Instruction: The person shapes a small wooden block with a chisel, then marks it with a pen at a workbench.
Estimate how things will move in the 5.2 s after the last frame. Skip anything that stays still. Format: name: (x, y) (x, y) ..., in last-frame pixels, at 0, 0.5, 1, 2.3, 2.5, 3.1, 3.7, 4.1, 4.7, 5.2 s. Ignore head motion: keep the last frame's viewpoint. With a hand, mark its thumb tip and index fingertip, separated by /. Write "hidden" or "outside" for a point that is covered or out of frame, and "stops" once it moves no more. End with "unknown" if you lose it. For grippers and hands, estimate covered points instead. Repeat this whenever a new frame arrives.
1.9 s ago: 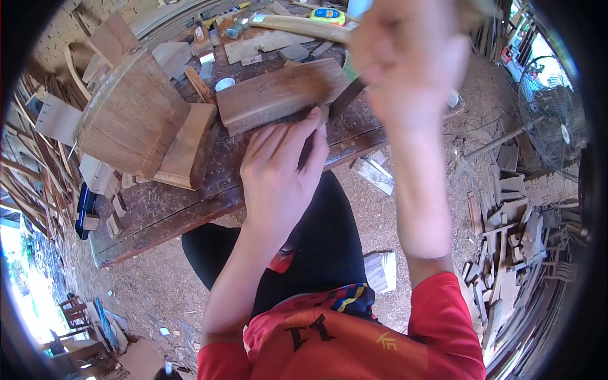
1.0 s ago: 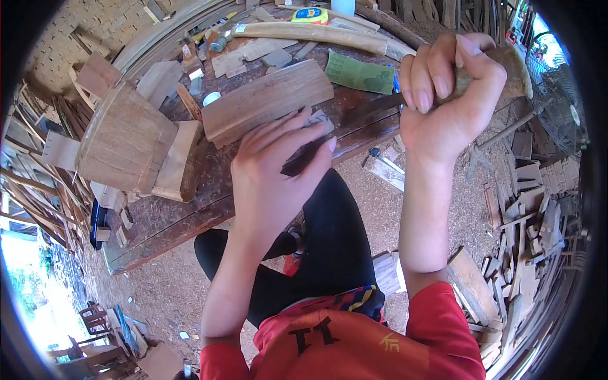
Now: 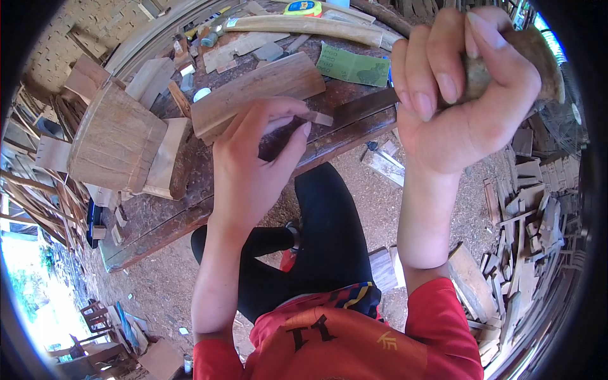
wooden-handled chisel: (418, 89) (394, 82) (374, 75) (380, 68) (379, 66) (361, 66) (390, 55) (360, 67) (380, 61) (352, 66)
left hand: (303, 130)/(302, 112) (312, 119)/(311, 109) (310, 133)/(312, 107) (307, 170)/(315, 106) (307, 171)/(316, 106) (307, 174)/(313, 105) (308, 168)/(311, 107) (308, 172)/(312, 106) stops
right hand: (506, 31)/(479, 49) (467, 0)/(447, 37) unknown

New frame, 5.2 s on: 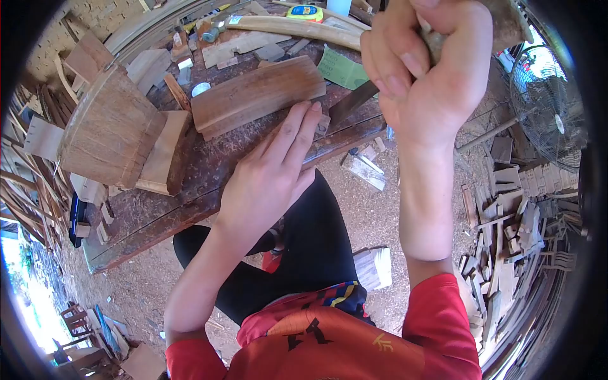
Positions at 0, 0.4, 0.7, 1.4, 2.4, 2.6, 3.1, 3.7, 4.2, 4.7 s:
wooden-handled chisel: (388, 78) (398, 71) (408, 73) (390, 79) (402, 77) (399, 81) (396, 100) (423, 110) (417, 118) (395, 96)
small wooden block: (322, 124) (322, 124) (322, 124) (322, 124) (323, 125) (323, 125) (322, 126) (322, 133) (305, 146) (288, 138)
right hand: outside/(453, 33) outside (430, 28)/(427, 29) outside/(451, 16) outside/(440, 19) outside/(438, 9) outside/(410, 24) (484, 61)/(470, 72) (495, 67)/(472, 78) (504, 70)/(456, 34)

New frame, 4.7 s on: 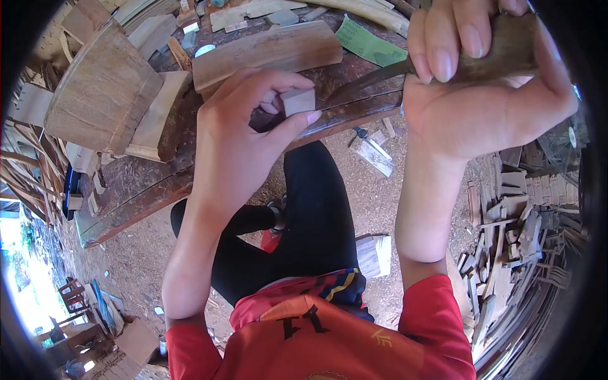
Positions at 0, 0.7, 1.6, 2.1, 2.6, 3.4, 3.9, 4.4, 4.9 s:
wooden-handled chisel: (427, 61) (381, 39) (338, 36) (327, 33) (328, 37) (301, 38) (342, 22) (322, 51) (385, 30)
small wooden block: (298, 103) (304, 96) (302, 93) (301, 92) (297, 94) stops
left hand: (307, 118)/(304, 85) (289, 114)/(299, 86) (291, 113)/(299, 84) (289, 115)/(297, 87) (288, 116)/(294, 88) (285, 113)/(291, 85) stops

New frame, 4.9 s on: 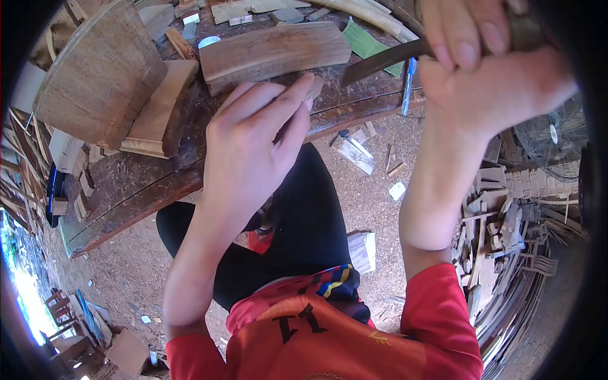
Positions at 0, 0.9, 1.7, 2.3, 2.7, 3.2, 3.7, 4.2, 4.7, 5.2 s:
wooden-handled chisel: (432, 46) (394, 44) (377, 41) (367, 40) (376, 29) (358, 39) (390, 44) (440, 80) (390, 139) (394, 159)
small wooden block: (314, 87) (313, 86) (310, 86) (310, 83) (310, 84) (308, 83) (309, 83) (308, 81) (307, 97) (312, 103)
left hand: (301, 108)/(311, 79) (297, 102)/(307, 75) (299, 103)/(307, 77) (296, 103)/(305, 75) (298, 102)/(308, 75) (298, 104)/(309, 76) (295, 100)/(299, 74) (303, 91)/(296, 73) (299, 103)/(296, 80) (301, 117)/(300, 92)

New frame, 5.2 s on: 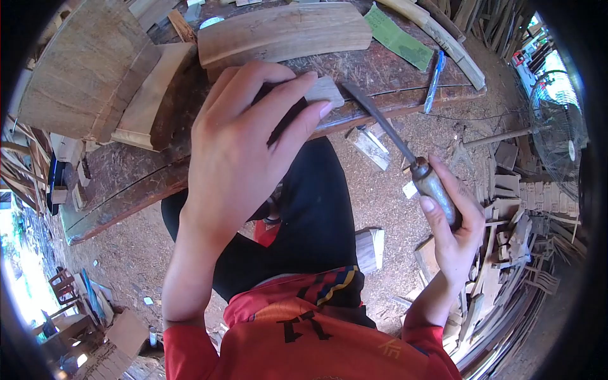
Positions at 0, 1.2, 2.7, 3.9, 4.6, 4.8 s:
wooden-handled chisel: (414, 163) (403, 179) hidden (302, 0) stops
right hand: (419, 201)/(435, 159) (414, 221)/(425, 174) unknown

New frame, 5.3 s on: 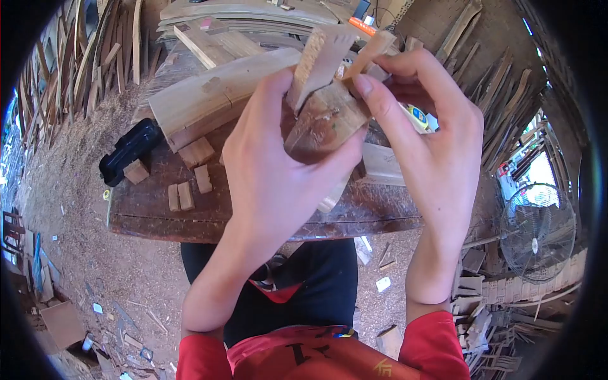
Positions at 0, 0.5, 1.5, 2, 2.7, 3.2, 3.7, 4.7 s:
small wooden block: (376, 74) (368, 68) (368, 71) (370, 69) (368, 81) (377, 77) (413, 66) (369, 83)
left hand: (340, 133)/(301, 82) (346, 139)/(301, 79) (345, 138)/(302, 78) (346, 139)/(299, 73) (346, 140)/(290, 70) stops
right hand: (367, 88)/(383, 72) (362, 83)/(379, 70) (359, 86)/(373, 66) (373, 81)/(376, 67) (425, 85)/(384, 63) (394, 84)/(385, 55) (399, 86)/(421, 66) (391, 97)/(372, 78)

